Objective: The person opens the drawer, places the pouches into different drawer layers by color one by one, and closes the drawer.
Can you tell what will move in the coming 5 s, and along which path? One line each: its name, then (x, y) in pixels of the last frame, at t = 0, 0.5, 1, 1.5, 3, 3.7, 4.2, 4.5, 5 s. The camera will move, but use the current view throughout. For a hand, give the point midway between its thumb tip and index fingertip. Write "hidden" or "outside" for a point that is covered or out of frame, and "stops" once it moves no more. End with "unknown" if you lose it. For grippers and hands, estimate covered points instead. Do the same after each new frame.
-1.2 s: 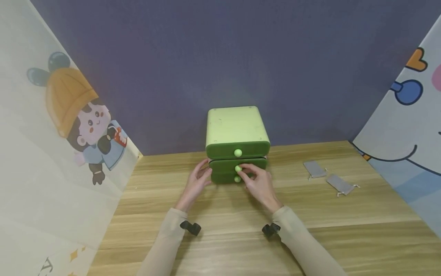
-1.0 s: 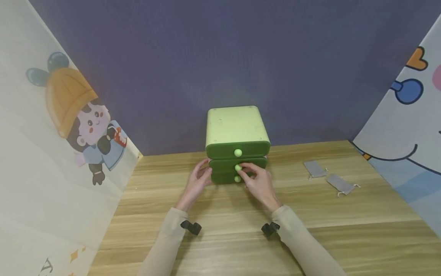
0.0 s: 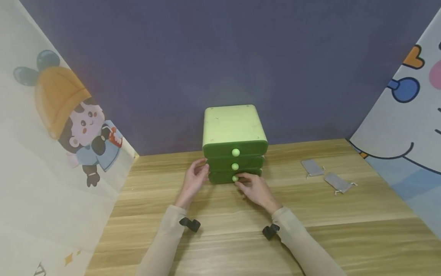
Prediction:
green drawer with round knob: (235, 178) (234, 178) (235, 179) (236, 181) (237, 186) (237, 190) stops
left hand: (208, 163) (208, 163) (208, 162) (209, 164) (209, 173) stops
right hand: (237, 181) (236, 181) (236, 183) (236, 187) (239, 197) (241, 206) (242, 212) (247, 208) (269, 187)

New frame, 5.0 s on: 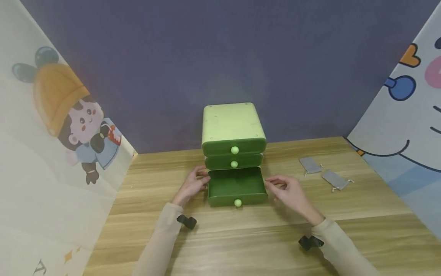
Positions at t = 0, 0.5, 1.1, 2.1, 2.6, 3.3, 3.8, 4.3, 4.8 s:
gray drawstring pouch: (310, 165) (310, 165) (310, 165) (308, 164) (310, 164) (309, 165) (308, 167) (302, 169) (291, 172)
right hand: (268, 184) (284, 171) (294, 166) (315, 166) (316, 169) (316, 169) (314, 168) (307, 169) (297, 174)

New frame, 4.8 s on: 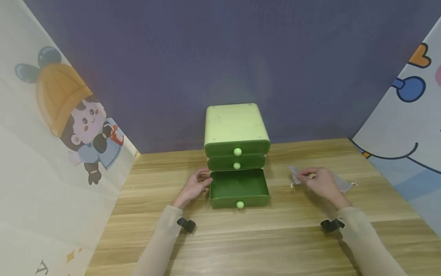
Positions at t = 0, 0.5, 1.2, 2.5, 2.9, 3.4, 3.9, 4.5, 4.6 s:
gray drawstring pouch: (295, 174) (285, 177) (270, 179) (247, 181) (245, 181) stops
right hand: (300, 176) (290, 179) (276, 183) (252, 183) (249, 185) (249, 184) (251, 183) (263, 180) (265, 179)

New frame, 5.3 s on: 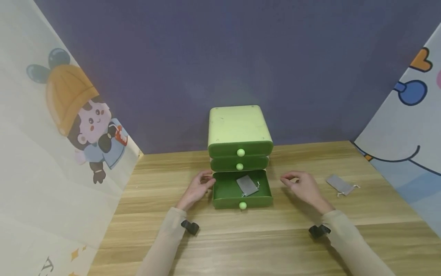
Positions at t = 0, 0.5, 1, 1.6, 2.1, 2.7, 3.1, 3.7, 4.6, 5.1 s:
right hand: (285, 179) (299, 179) (317, 181) (340, 180) (349, 186) (349, 190) (349, 191) (345, 192) (343, 187) (340, 186)

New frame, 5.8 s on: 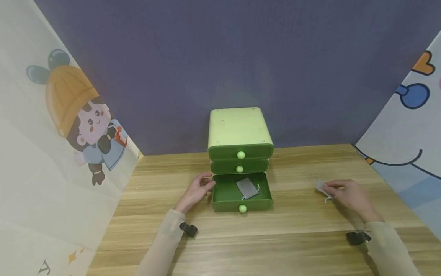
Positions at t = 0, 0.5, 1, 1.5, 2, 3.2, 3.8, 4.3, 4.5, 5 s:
gray drawstring pouch: (322, 189) (315, 187) (310, 186) (301, 187) (287, 187) (255, 184) (252, 185) (243, 188) stops
right hand: (328, 188) (320, 187) (314, 186) (305, 186) (293, 187) (260, 186) (256, 186) stops

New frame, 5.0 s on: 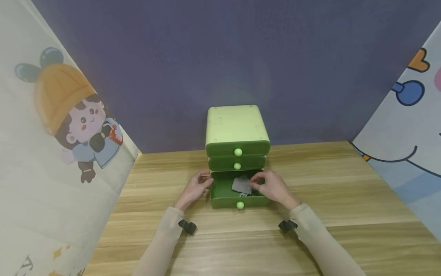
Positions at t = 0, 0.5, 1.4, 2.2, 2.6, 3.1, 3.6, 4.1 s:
right hand: (253, 185) (253, 185) (253, 187) (245, 210) (243, 213) (241, 212) (241, 210) (242, 208)

